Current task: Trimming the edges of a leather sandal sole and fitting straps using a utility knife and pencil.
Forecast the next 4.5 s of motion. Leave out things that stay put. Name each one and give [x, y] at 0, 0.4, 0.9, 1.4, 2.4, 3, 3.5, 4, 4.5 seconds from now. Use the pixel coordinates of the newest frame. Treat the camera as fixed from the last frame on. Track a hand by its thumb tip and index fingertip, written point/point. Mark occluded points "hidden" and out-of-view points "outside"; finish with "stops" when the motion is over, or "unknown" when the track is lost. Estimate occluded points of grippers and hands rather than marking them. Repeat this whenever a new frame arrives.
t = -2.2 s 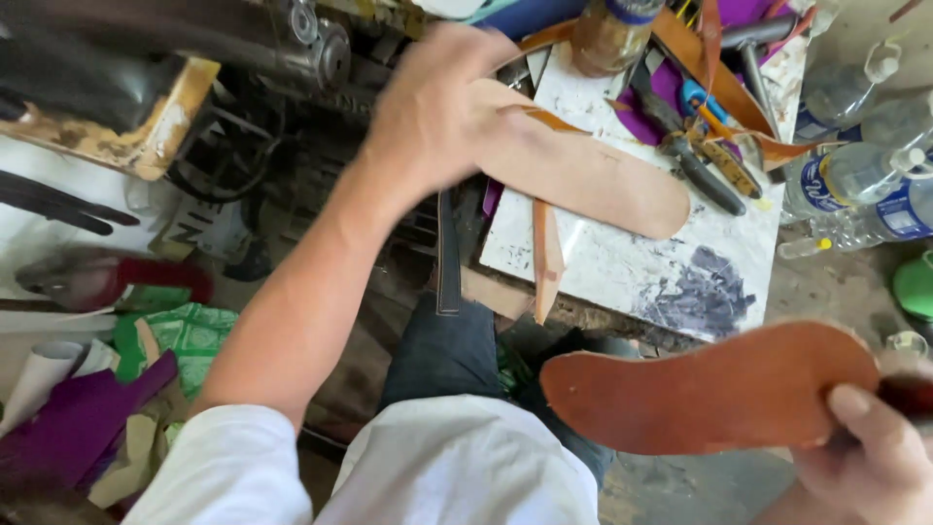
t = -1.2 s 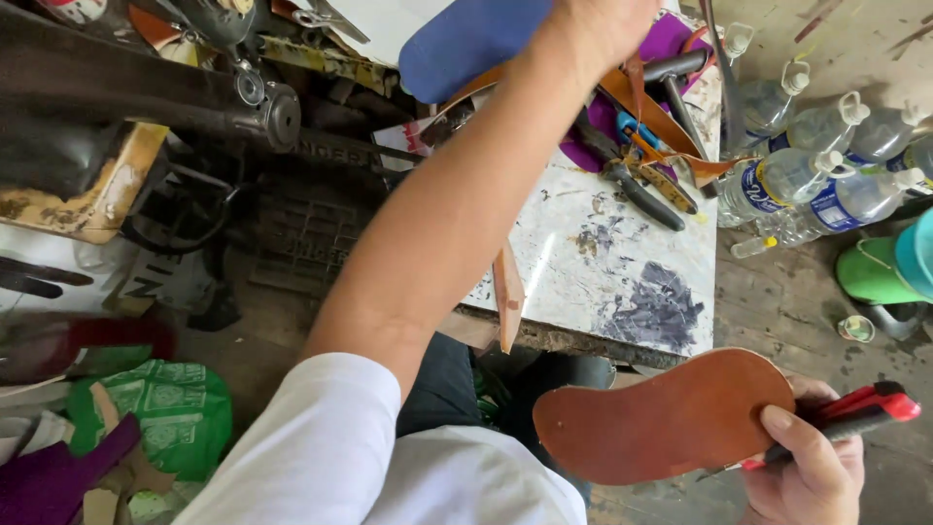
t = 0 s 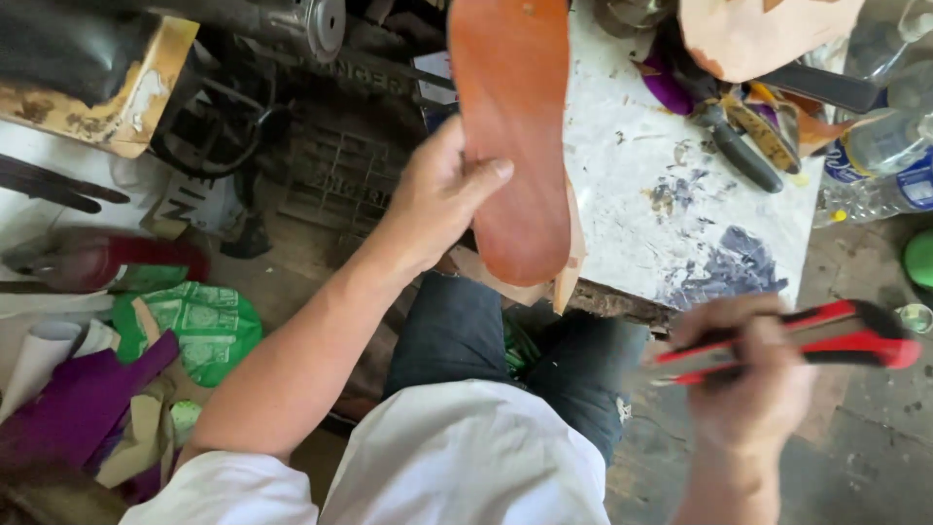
reddish-brown leather sole: [513, 124] [537, 140] [536, 151] [546, 159] [546, 158] [547, 159] [535, 155] [532, 166] [530, 162]
red and black utility knife: [787, 340] [784, 285] [749, 256] [742, 253] [701, 242] [697, 242] [654, 269] [648, 269] [627, 279]
left hand: [508, 164]/[512, 134] [525, 185]/[509, 179] [524, 198]/[511, 186] [534, 209]/[503, 203] [527, 214]/[490, 202] [526, 215]/[489, 205] [545, 283]/[539, 213] [544, 275]/[569, 261] [541, 250]/[552, 252]
right hand: [743, 326]/[715, 325] [781, 274]/[752, 258] [713, 239]/[731, 220] [699, 232]/[716, 217] [650, 220]/[672, 210] [639, 211]/[663, 205] [610, 230]/[635, 227] [607, 227]/[623, 216] [591, 241]/[612, 235]

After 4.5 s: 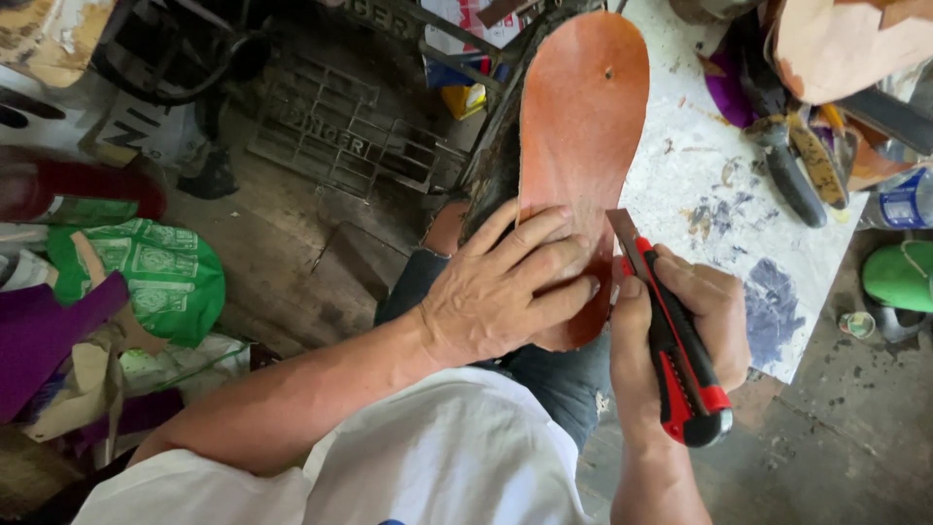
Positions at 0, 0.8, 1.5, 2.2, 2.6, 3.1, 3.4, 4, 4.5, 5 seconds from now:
red and black utility knife: [671, 330] [673, 342] [678, 363] [687, 374] [736, 354] [712, 317] [709, 317] [688, 328] [694, 341] [714, 353]
right hand: [634, 278]/[660, 277] [636, 292]/[665, 289] [642, 312]/[668, 308] [647, 323]/[669, 319] [696, 302]/[721, 300] [676, 275]/[700, 269] [673, 275]/[696, 266] [651, 280]/[672, 273] [652, 293]/[670, 284] [659, 309]/[680, 293]

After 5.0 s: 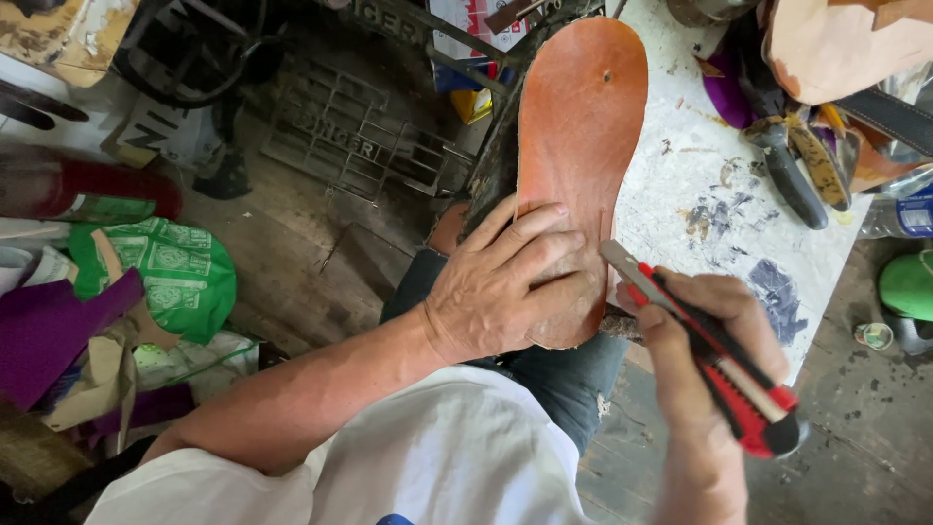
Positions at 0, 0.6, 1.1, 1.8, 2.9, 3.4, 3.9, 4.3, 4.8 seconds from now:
reddish-brown leather sole: [574, 178] [590, 178] [596, 185] [629, 156] [656, 139] [661, 157] [659, 162] [660, 167] [677, 158]
red and black utility knife: [709, 350] [782, 238] [764, 304] [915, 362] [927, 298] outside [927, 371] [918, 365] outside
left hand: [570, 272]/[594, 273] [567, 275]/[591, 273] [555, 231]/[537, 132] [592, 195]/[579, 171] [621, 207]/[632, 159] [643, 214]/[639, 168] [646, 217]/[639, 167] [642, 221]/[633, 179] [655, 195]/[661, 151]
right hand: [655, 306]/[676, 290] [701, 233]/[684, 220] [687, 274]/[691, 260] [863, 280]/[845, 291] [896, 324]/[927, 235] outside outside outside [916, 274]/outside

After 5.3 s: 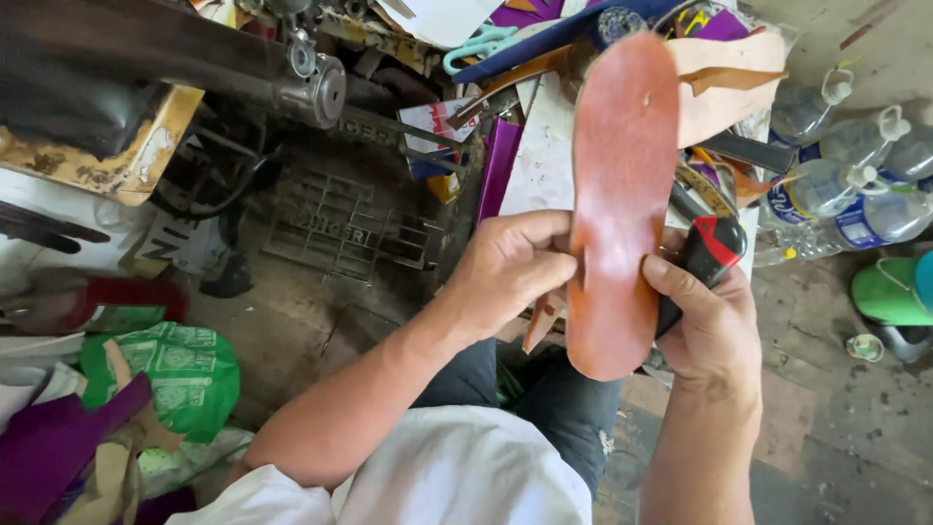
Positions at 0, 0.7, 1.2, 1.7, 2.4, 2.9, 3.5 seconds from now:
reddish-brown leather sole: [621, 204] [607, 180] [644, 179] [643, 176] [644, 184] [654, 186] [620, 203]
red and black utility knife: [700, 262] [812, 306] [811, 387] [800, 385] [782, 387] [762, 377] [749, 362]
left hand: [569, 266]/[599, 254] [595, 253]/[611, 222] [631, 273]/[644, 226] [636, 272]/[655, 222] [634, 284]/[641, 218] [633, 281]/[644, 218] [615, 267]/[632, 224]
right hand: [652, 263]/[664, 245] [806, 256]/[810, 269] [852, 374]/[780, 379] [826, 367]/[804, 366] [797, 373]/[785, 368] [775, 361]/[768, 368] [736, 316]/[726, 349]

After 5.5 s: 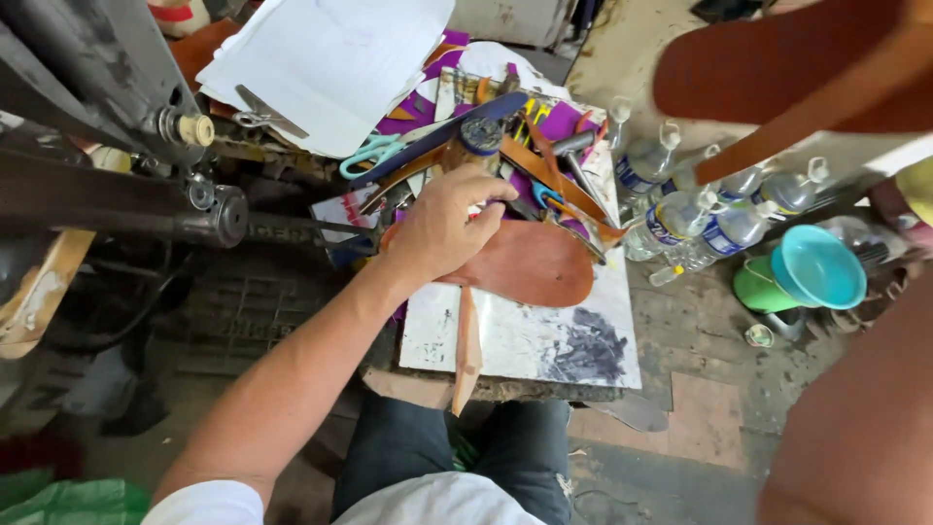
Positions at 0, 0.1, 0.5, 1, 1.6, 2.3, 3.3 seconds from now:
leather sandal sole with straps: hidden [770, 124] [571, 351] [528, 304] [534, 269] [560, 325] [548, 330]
left hand: [500, 202]/[516, 196] [518, 200]/[534, 181] [558, 351]/[573, 334] [496, 303]/[496, 316] [493, 331]/[509, 298] [538, 364]/[550, 334] [544, 359]/[540, 348]

